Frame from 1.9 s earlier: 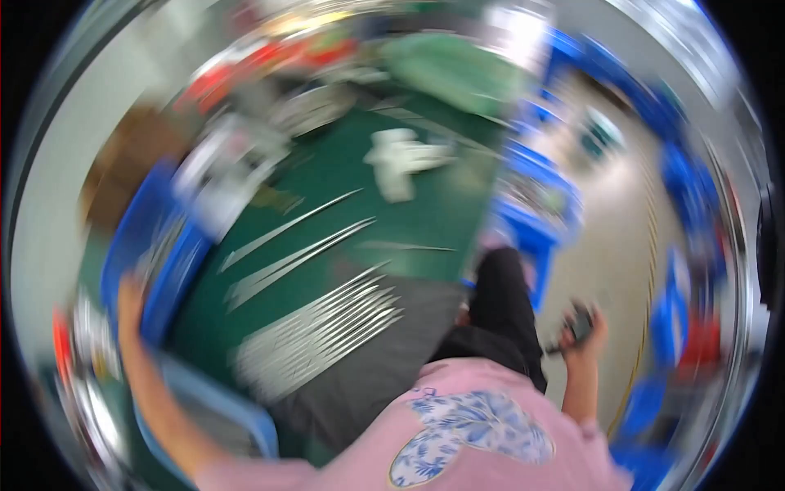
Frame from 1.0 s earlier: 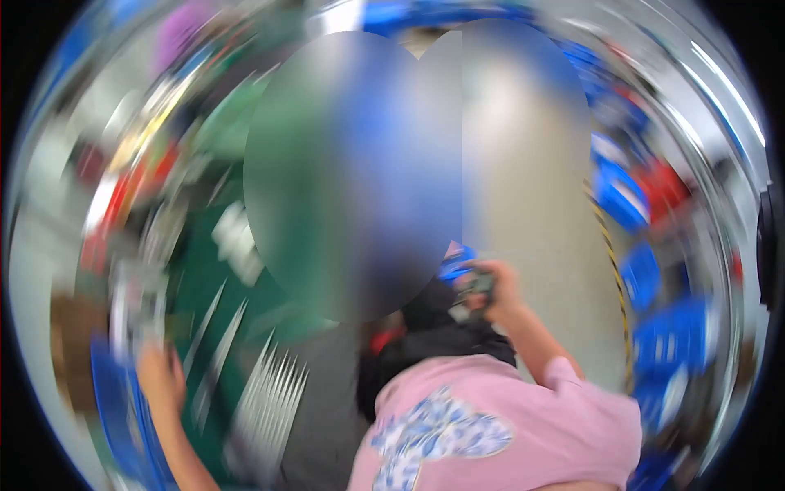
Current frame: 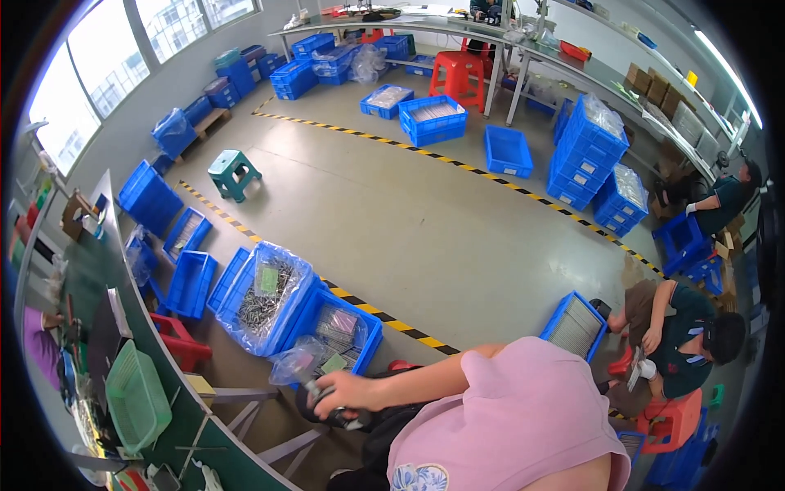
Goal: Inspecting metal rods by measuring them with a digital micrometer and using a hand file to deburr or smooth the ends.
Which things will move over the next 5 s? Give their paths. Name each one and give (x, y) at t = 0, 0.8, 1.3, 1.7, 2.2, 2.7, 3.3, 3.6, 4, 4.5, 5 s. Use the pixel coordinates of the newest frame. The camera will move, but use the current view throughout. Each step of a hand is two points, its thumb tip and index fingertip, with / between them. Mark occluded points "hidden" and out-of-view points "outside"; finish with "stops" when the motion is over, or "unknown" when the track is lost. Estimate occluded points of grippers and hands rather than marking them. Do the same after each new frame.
digital micrometer: (334, 405) (293, 450) (287, 446) (294, 471) (291, 475) (290, 472) (293, 475) (294, 477) (296, 488) (301, 487) (304, 488)
right hand: (319, 412)/(311, 406) (305, 478)/(293, 469) (242, 411)/(269, 462) (247, 443)/(277, 490) (243, 446)/outside (245, 442)/(279, 490) (238, 439)/outside (239, 446)/outside (240, 460)/outside (248, 458)/outside (251, 459)/outside

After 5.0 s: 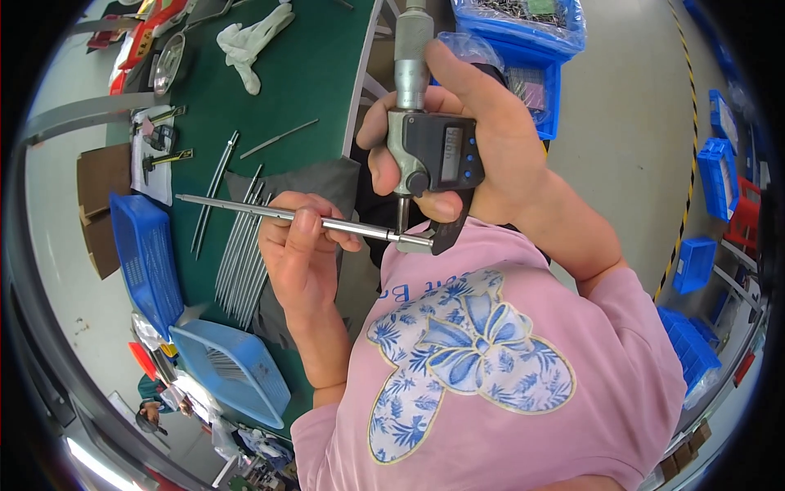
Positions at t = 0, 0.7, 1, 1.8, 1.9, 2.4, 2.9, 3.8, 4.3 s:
digital micrometer: (429, 150) (431, 148) (444, 109) (443, 45) (432, 72) (451, 121) (441, 130) (434, 141) (412, 156)
steel rod: (304, 218) (306, 214) (231, 192) (300, 230) (250, 241) (272, 218) (281, 222) (287, 216) (286, 223)
left hand: (300, 212)/(318, 209) (302, 208)/(320, 205) (292, 210)/(301, 192) (253, 342)/(256, 239) (235, 328)/(217, 234) (296, 220)/(311, 198) (306, 230)/(321, 208) (321, 225)/(331, 203) (305, 229)/(319, 209)
right hand: (440, 42)/(369, 137) (440, 41)/(368, 138) (450, 39)/(391, 87) (403, 49)/(394, 17) (400, 73)/(394, 42) (477, 33)/(394, 94) (448, 21)/(371, 106) (442, 13)/(366, 129) (421, 29)/(346, 145)

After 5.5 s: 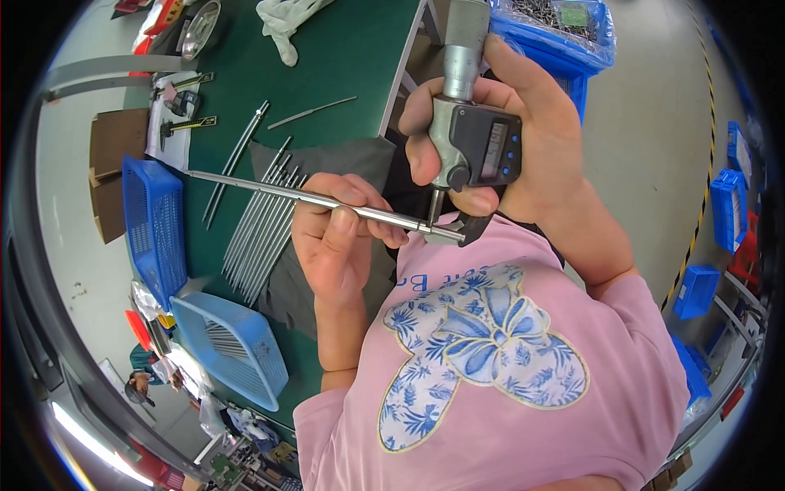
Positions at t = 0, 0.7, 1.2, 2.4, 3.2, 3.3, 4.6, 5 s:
digital micrometer: (475, 142) (503, 111) (569, 123) (570, 135) (534, 128) (538, 131) (518, 95) (518, 102)
steel rod: (326, 203) (197, 202) (161, 214) hidden hidden hidden hidden hidden
steel rod: (235, 163) (235, 163) (235, 163) (239, 166) hidden hidden (337, 152) (344, 153)
left hand: (340, 211)/(357, 195) (211, 204)/(225, 206) (161, 262)/(161, 258) (232, 192)/(227, 184) (136, 173)/(140, 167) (139, 162)/(146, 153) (326, 155)/(335, 135) (334, 156)/(342, 136)
right hand: (496, 33)/(404, 114) (527, 37)/(453, 77) (594, 75)/(546, 79) (593, 108)/(560, 102) (562, 101)/(536, 93) (557, 101)/(530, 94) (541, 5)/(449, 64) (544, 7)/(453, 69)

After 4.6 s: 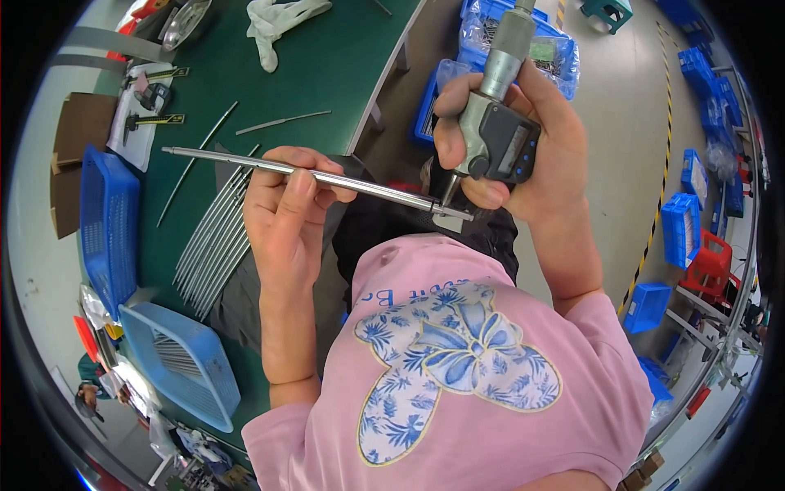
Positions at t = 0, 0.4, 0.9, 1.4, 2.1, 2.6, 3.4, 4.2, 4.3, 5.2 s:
digital micrometer: (498, 137) (497, 143) (493, 146) (478, 151) (484, 149) (485, 149) (481, 156) (481, 159) (481, 161) (482, 122)
steel rod: (316, 176) (321, 177) (320, 178) (317, 185) (318, 184) (319, 183) hidden (319, 193) (318, 194) (183, 237)
right hand: (533, 54)/(439, 101) (536, 57)/(443, 107) (529, 58)/(453, 107) (516, 58)/(415, 122) (517, 61)/(420, 120) (518, 61)/(438, 111) (512, 68)/(425, 126) (516, 67)/(422, 130) (511, 71)/(425, 135) (518, 61)/(440, 84)

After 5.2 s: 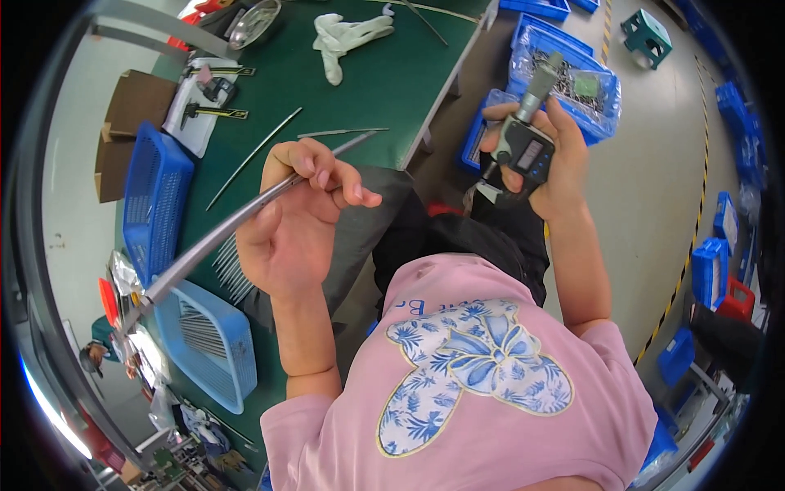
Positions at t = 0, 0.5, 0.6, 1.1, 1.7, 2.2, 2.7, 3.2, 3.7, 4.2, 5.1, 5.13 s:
digital micrometer: (522, 150) (533, 175) (531, 180) (527, 189) (523, 192) (517, 193) (514, 193) (511, 193) (516, 200) (500, 181) (547, 174) (545, 175)
steel rod: (251, 209) (365, 190) (371, 193) (378, 199) (383, 200) (382, 203) (380, 205) (379, 207) (381, 214) (361, 199) (138, 210) (138, 210)
left hand: (260, 213)/(312, 168) (398, 211)/(360, 176) (402, 212)/(360, 179) (400, 211)/(361, 187) (405, 210)/(367, 193) (401, 210)/(366, 195) (393, 207)/(361, 194) (392, 207)/(361, 194) (391, 214)/(362, 198) (383, 210)/(352, 192) (181, 158)/(177, 156) (197, 161)/(194, 158)
right hand: (556, 96)/(488, 112) (569, 113)/(491, 138) (563, 115)/(486, 145) (562, 114)/(485, 153) (560, 112)/(478, 164) (559, 109)/(471, 168) (549, 111)/(462, 171) (547, 109)/(457, 171) (547, 124)/(470, 175) (529, 103)/(449, 149) (572, 132)/(530, 133) (569, 132)/(527, 133)

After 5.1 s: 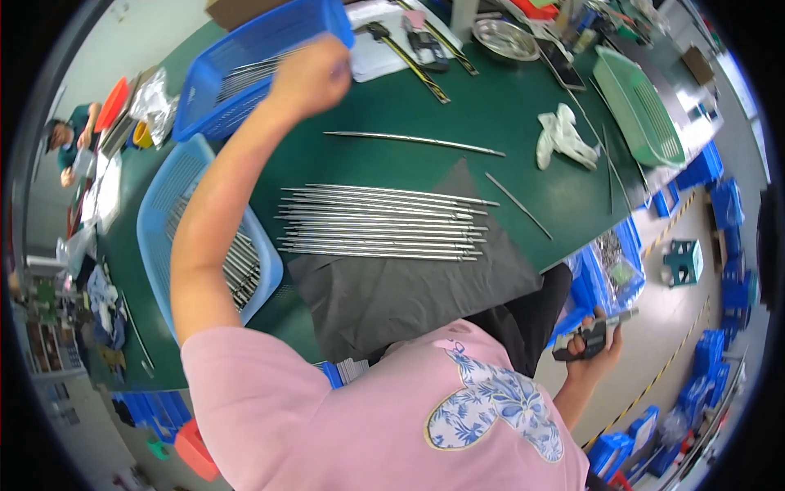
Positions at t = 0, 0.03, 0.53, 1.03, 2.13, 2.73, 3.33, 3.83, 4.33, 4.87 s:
digital micrometer: (589, 338) (589, 338) (579, 344) (607, 333) (594, 336) (595, 340) (596, 346) (593, 347) (594, 348) (587, 345)
steel rod: (415, 139) (415, 139) (406, 97) (511, 280) hidden (520, 308) stops
left hand: (346, 69)/(343, 62) (357, 88)/(355, 81) (375, 126)/(374, 118) (514, 274)/(509, 263) unknown
right hand: (622, 325)/(598, 306) (621, 324)/(597, 306) (608, 337)/(589, 316) (645, 312)/(611, 298) (628, 301)/(590, 303) (633, 305)/(590, 311) (633, 311)/(592, 319) (636, 311)/(587, 320) (632, 314)/(590, 323) (625, 310)/(586, 313)

